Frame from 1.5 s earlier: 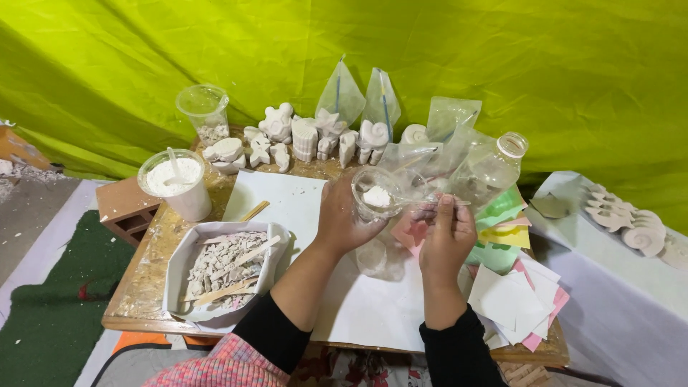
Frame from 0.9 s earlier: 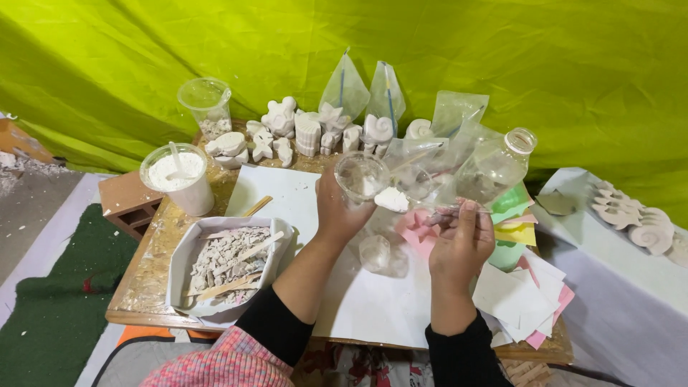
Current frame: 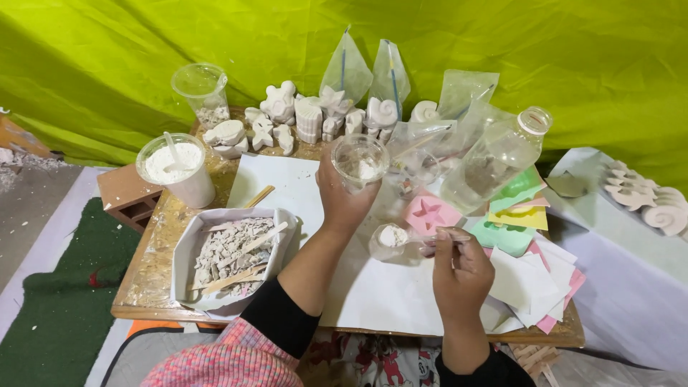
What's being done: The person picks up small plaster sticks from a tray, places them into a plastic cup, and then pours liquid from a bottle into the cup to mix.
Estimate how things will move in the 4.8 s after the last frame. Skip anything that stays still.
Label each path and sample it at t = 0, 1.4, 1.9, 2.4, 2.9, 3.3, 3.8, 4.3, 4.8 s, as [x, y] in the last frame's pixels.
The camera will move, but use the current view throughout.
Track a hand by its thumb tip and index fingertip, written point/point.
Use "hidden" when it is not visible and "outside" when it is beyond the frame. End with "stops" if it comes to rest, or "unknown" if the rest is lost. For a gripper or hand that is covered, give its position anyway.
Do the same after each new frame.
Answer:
clear plastic cup with some plaster powder: [359, 163] [377, 170] [381, 167] [382, 167] [380, 165] [382, 166] [381, 164] [379, 161] [358, 156]
clear plastic spoon: [424, 239] [399, 179] [400, 181] [401, 174] [395, 181] [393, 184] [402, 173] [413, 168] [432, 184]
left hand: [379, 176]/[343, 142] [400, 188]/[366, 144] [398, 183]/[369, 140] [394, 183]/[372, 140] [388, 185]/[369, 137] [384, 186]/[374, 140] [385, 183]/[370, 141] [399, 181]/[366, 136] [381, 171]/[341, 134]
right hand: [442, 236]/[437, 232] [415, 182]/[399, 178] [406, 180]/[398, 179] [407, 179]/[402, 176] [395, 185]/[391, 181] [391, 187]/[390, 183] [417, 171]/[411, 168] [447, 165]/[442, 161] [461, 168]/[457, 164]

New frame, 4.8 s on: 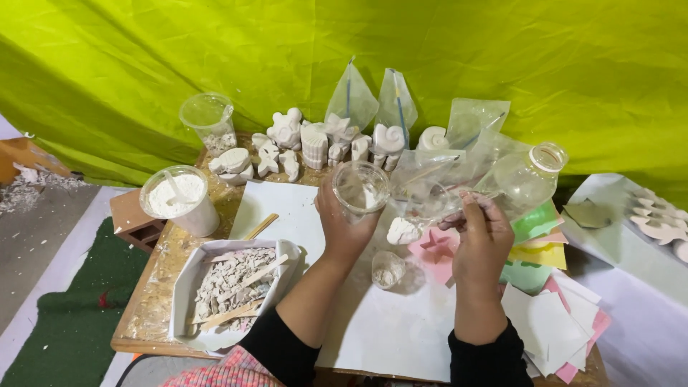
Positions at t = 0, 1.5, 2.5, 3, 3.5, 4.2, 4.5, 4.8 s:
clear plastic cup with some plaster powder: [360, 190] [366, 194] [393, 217] [389, 212] [391, 214] [388, 214] [368, 199] [356, 193]
clear plastic spoon: [439, 218] [394, 275] [398, 246] [400, 233] [408, 231] [432, 209] [444, 218] [433, 229]
left hand: [385, 206]/[342, 168] [389, 209]/[351, 167] [410, 245]/[392, 188] [407, 232]/[385, 182] [407, 238]/[390, 185] [411, 241]/[386, 188] [388, 221]/[356, 175] [376, 214]/[340, 169]
right hand: [469, 204]/[465, 199] [390, 269]/[384, 272] [401, 245]/[400, 245] [406, 234]/[405, 232] [418, 227]/[413, 225] [473, 206]/[471, 205] [488, 206]/[486, 206] [461, 209]/[458, 208]

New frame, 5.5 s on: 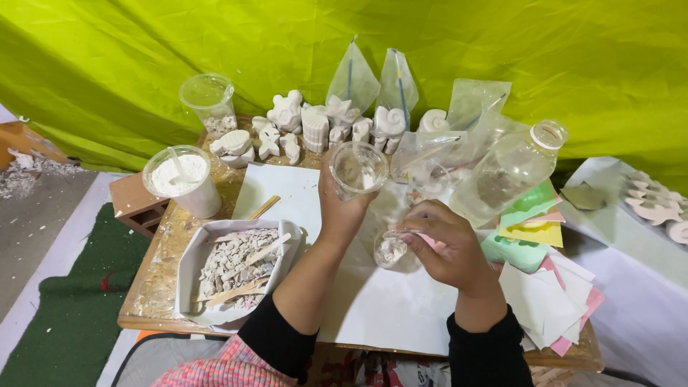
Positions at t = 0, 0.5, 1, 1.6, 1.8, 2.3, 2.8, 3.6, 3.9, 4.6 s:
clear plastic cup with some plaster powder: [358, 171] [366, 174] [368, 173] [368, 177] [369, 177] [396, 194] [357, 173] stops
clear plastic spoon: [406, 238] [408, 238] [407, 244] [404, 246] [408, 244] [432, 192] [378, 164] [371, 162] stops
clear water bottle: [509, 172] [509, 172] [509, 172] [509, 172] [509, 172] [509, 172] [509, 172] [509, 172] [527, 174] [525, 170]
left hand: [379, 187]/[340, 143] [380, 196]/[352, 147] [381, 197]/[354, 148] [382, 198]/[358, 146] [385, 199]/[361, 148] [408, 208]/[390, 162] [380, 192]/[342, 157] [379, 240]/[368, 225] [401, 285]/[377, 237] [396, 270]/[379, 233]
right hand: [402, 232]/[394, 231] [411, 233]/[405, 235] [408, 242]/[402, 248] [404, 247]/[397, 255] [415, 243]/[408, 245] [453, 198]/[456, 191] [443, 200]/[444, 191] [489, 177]/[571, 170] [476, 177]/[567, 171] [469, 173]/[548, 170]

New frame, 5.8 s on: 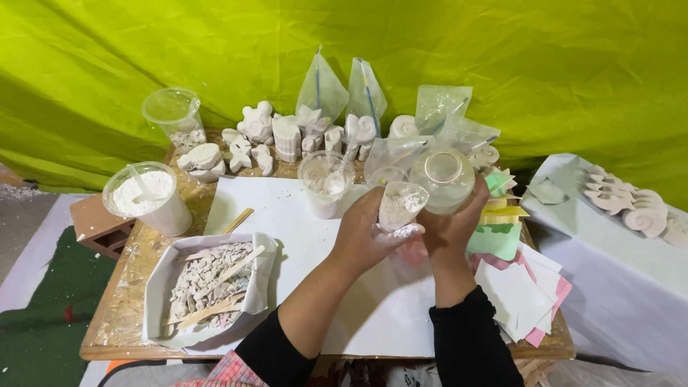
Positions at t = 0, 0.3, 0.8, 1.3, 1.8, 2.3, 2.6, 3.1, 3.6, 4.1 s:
small plastic mixing cup: [401, 206] [395, 211] [387, 213] stops
clear water bottle: [443, 180] [437, 185] [438, 189] [449, 188] [461, 188] [466, 188] [466, 188] [464, 188] [461, 188] [458, 188]
left hand: [426, 228]/[401, 199] [422, 232]/[393, 203] [417, 235]/[392, 202] [415, 238]/[392, 201] [415, 235]/[387, 204] [418, 234]/[393, 203] [419, 238]/[393, 205] stops
right hand: [412, 191]/[474, 170] [413, 197]/[457, 178] [420, 187]/[466, 182] [431, 189]/[468, 184] [440, 187]/[469, 186] [443, 187]/[470, 187] [442, 187]/[470, 187] [438, 188]/[468, 187] stops

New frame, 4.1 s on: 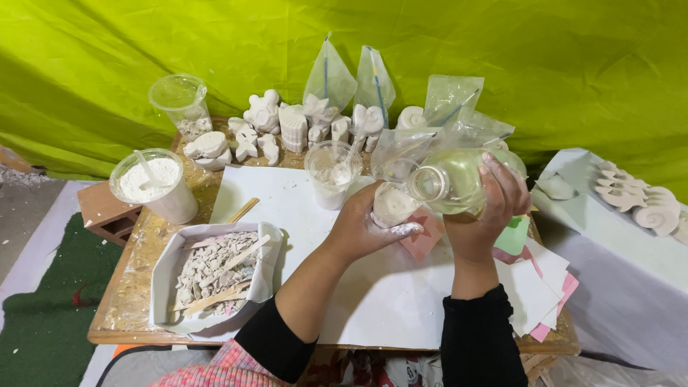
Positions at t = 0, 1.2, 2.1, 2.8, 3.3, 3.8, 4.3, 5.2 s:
small plastic mixing cup: [394, 205] [378, 255] [379, 222] [376, 219] [375, 216] [376, 218] [377, 220] [375, 214]
clear water bottle: [467, 181] [470, 167] [479, 164] stops
plaster-coated stirring stick: [247, 252] [247, 252] [247, 252] hidden hidden hidden hidden [385, 197]
left hand: [423, 233]/[402, 197] [383, 285]/[376, 245] [399, 239]/[379, 209] [400, 233]/[379, 200] [397, 230]/[378, 198] [400, 231]/[379, 201] [401, 232]/[380, 200] [392, 231]/[376, 200]
right hand: [443, 178]/[481, 175] [440, 177]/[500, 157] [397, 216]/[423, 205] [239, 273]/[229, 253] [241, 265]/[223, 256] [243, 282]/[223, 280] [232, 280]/[218, 276] [383, 203]/[382, 198]

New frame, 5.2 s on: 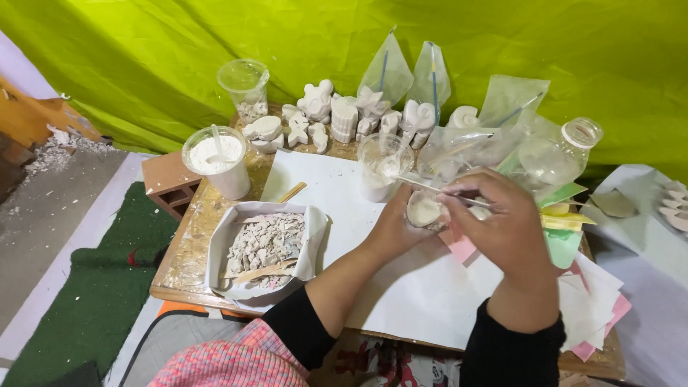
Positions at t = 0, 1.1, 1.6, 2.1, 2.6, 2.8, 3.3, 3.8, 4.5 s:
plaster-coated stirring stick: [443, 192] [441, 198] [436, 201] stops
right hand: [444, 198]/[444, 192] [443, 194]/[437, 192] [438, 199]/[435, 196] [438, 199]/[433, 198] [437, 194]/[432, 193] [434, 203]/[430, 200] [434, 203]/[431, 197] [433, 197]/[434, 195] [431, 203]/[430, 199]

